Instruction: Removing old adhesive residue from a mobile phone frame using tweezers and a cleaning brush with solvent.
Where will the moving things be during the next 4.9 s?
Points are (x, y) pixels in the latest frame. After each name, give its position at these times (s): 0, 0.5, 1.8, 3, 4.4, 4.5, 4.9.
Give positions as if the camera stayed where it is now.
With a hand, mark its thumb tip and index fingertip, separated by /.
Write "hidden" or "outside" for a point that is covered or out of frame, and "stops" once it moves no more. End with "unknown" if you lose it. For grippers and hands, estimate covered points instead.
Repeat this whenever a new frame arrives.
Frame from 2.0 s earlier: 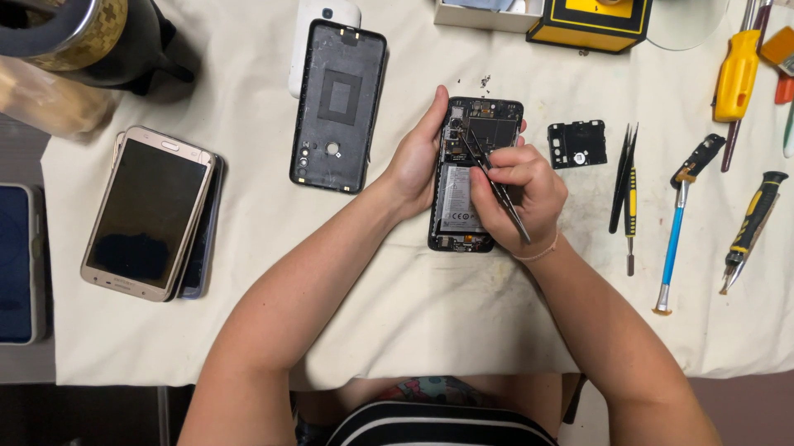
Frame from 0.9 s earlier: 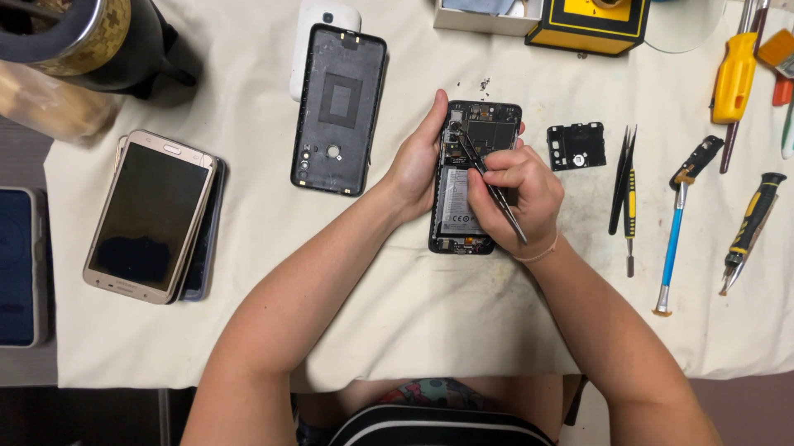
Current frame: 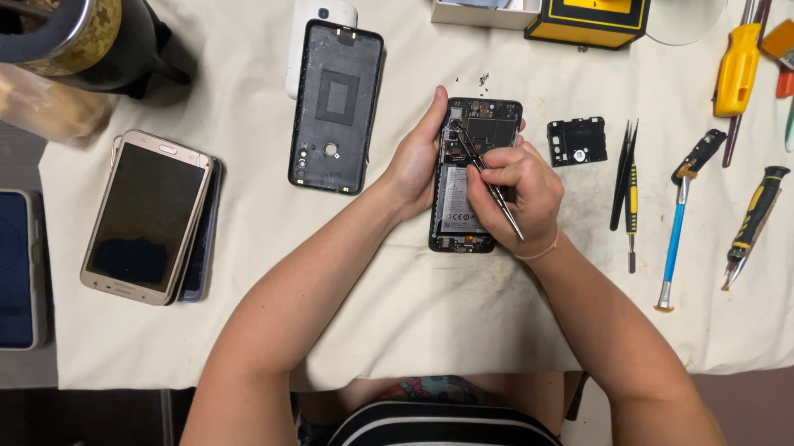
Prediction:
black curved-tip tweezers: (491, 183) (502, 194) (529, 178) (539, 168) (551, 169) (551, 166) (555, 149)
left hand: (444, 85)/(514, 116) (443, 83)/(514, 114) (448, 84)/(517, 117) (449, 87)/(509, 113) (446, 93)/(504, 118) (447, 88)/(510, 117) (442, 96)/(488, 115)
right hand: (475, 166)/(487, 182) (476, 173)/(495, 189) (514, 152)/(528, 168) (522, 139)/(543, 136) (524, 140)/(529, 138) (525, 137)/(528, 136) (538, 124)/(548, 117)

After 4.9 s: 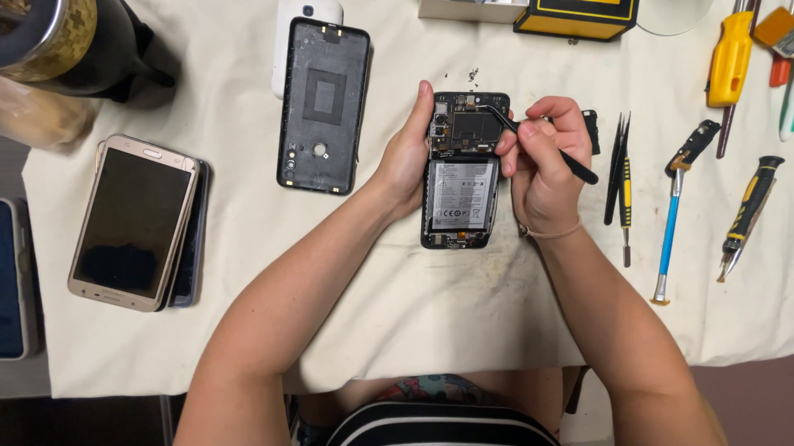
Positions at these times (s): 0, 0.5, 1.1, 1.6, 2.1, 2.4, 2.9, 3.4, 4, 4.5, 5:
opened phone with exposed battery and circuit board: (464, 170) (465, 174) (473, 193) (474, 196) (471, 198) (470, 198) (469, 199) (464, 215) stops
black curved-tip tweezers: (543, 145) (539, 144) (539, 138) (529, 142) (513, 152) (524, 145) (529, 145) (546, 132) (522, 146) (514, 152) (504, 164)
tiny phone component with flex connector: (471, 100) (471, 100) (471, 100) (471, 100) (479, 114) (483, 122) (490, 135) (498, 126) (479, 137) (485, 142) (480, 168)
left hand: (427, 94)/(475, 113) (441, 93)/(476, 94) (466, 119)/(497, 115) (468, 122)/(497, 116) (469, 122)/(495, 118) (465, 120)/(493, 119) (465, 120)/(496, 119) (482, 142)/(492, 115) (474, 143)/(481, 123) (476, 150)/(482, 139) (428, 136)/(460, 116)
right hand: (525, 121)/(536, 113) (521, 120)/(526, 119) (495, 133)/(506, 121) (493, 129)/(497, 127) (497, 148)/(484, 135) (502, 126)/(491, 120) (497, 135)/(497, 130) (510, 121)/(525, 110) (481, 139)/(503, 123) (491, 147)/(495, 133) (484, 175)/(489, 154)

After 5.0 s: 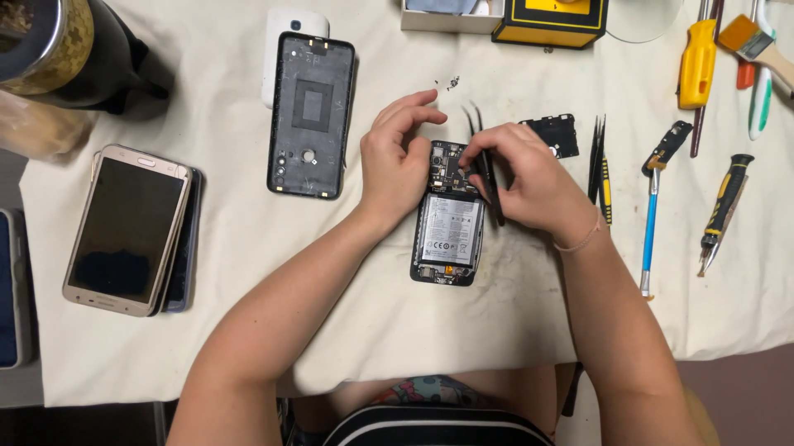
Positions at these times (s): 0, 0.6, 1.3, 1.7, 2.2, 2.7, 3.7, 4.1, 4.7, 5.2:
black curved-tip tweezers: (485, 166) (516, 143) (505, 142) (497, 150) (501, 149) (520, 156) (495, 163) stops
tiny phone component with flex connector: (463, 170) (472, 138) (469, 137) (472, 146) (469, 141) (441, 110) stops
left hand: (413, 140)/(442, 121) (468, 149)/(469, 139) (462, 142)/(463, 139) (457, 142)/(463, 143) (463, 142)/(463, 137) (434, 116)/(436, 113) stops
right hand: (467, 177)/(471, 156) (481, 141)/(513, 118) (470, 143)/(503, 121) (466, 155)/(492, 134) (477, 139)/(494, 131) (499, 146)/(508, 131) (471, 151)/(483, 147) stops

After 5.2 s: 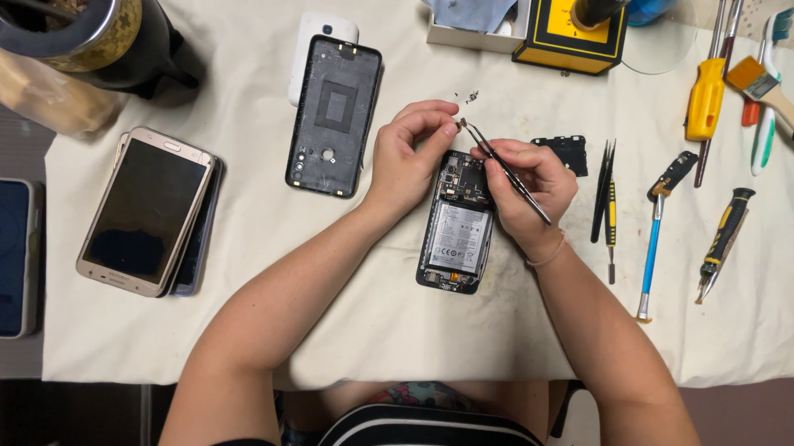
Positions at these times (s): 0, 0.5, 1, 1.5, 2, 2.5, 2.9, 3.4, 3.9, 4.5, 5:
black curved-tip tweezers: (509, 173) (510, 172) (509, 173) (514, 174) (512, 174) (511, 177) (511, 175) (524, 178) (531, 165) (518, 168) (511, 159)
tiny phone component with flex connector: (460, 123) (462, 122) (462, 122) (464, 124) (464, 126) (465, 129) (462, 125) (460, 120) (482, 149) hidden hidden
left hand: (453, 127)/(457, 127) (455, 128)/(457, 128) (455, 127)/(457, 125) (456, 128)/(458, 127) (457, 128)/(458, 127) (457, 129)/(459, 128) (455, 127)/(457, 126) (454, 125)/(455, 121) (475, 148)/(477, 141) (451, 142)/(463, 118) (453, 146)/(460, 125)
right hand: (485, 161)/(499, 159) (487, 163)/(500, 162) (487, 162)/(499, 162) (489, 159)/(500, 158) (490, 158)/(499, 157) (491, 157)/(500, 158) (489, 159)/(499, 158) (506, 157)/(516, 150) (490, 148)/(490, 144) (485, 156)/(483, 158) (484, 151)/(483, 151)

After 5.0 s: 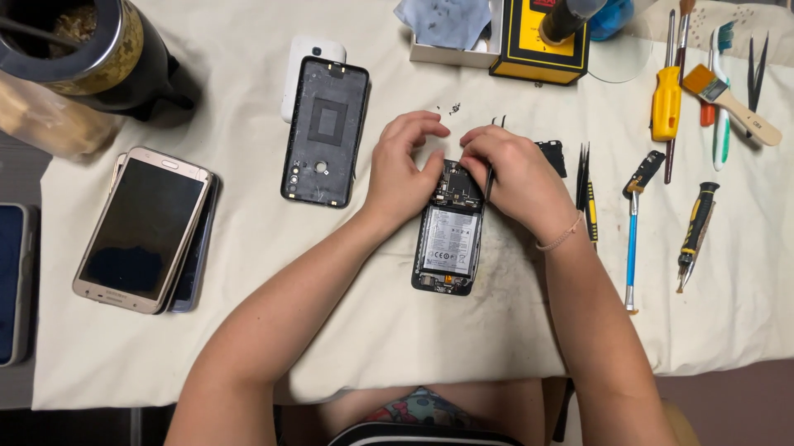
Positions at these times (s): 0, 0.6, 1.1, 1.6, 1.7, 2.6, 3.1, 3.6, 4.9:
black curved-tip tweezers: (493, 164) (505, 172) (505, 173) (498, 176) (496, 178) (497, 168) (499, 168) (485, 175) (525, 183)
left hand: (438, 154)/(443, 133) (443, 167)/(460, 163) (438, 162)/(456, 153) (442, 174)/(460, 171) (442, 175)/(459, 171) (423, 156)/(432, 174) (419, 154)/(427, 176) (428, 176)/(449, 167) (433, 170)/(447, 168)
right hand: (467, 156)/(466, 157) (472, 162)/(475, 157) (471, 168)/(469, 164) (469, 169)/(471, 170) (467, 170)/(469, 170) (466, 159)/(467, 161) (474, 158)/(473, 157) (473, 171)/(462, 176) (520, 169)/(521, 135)

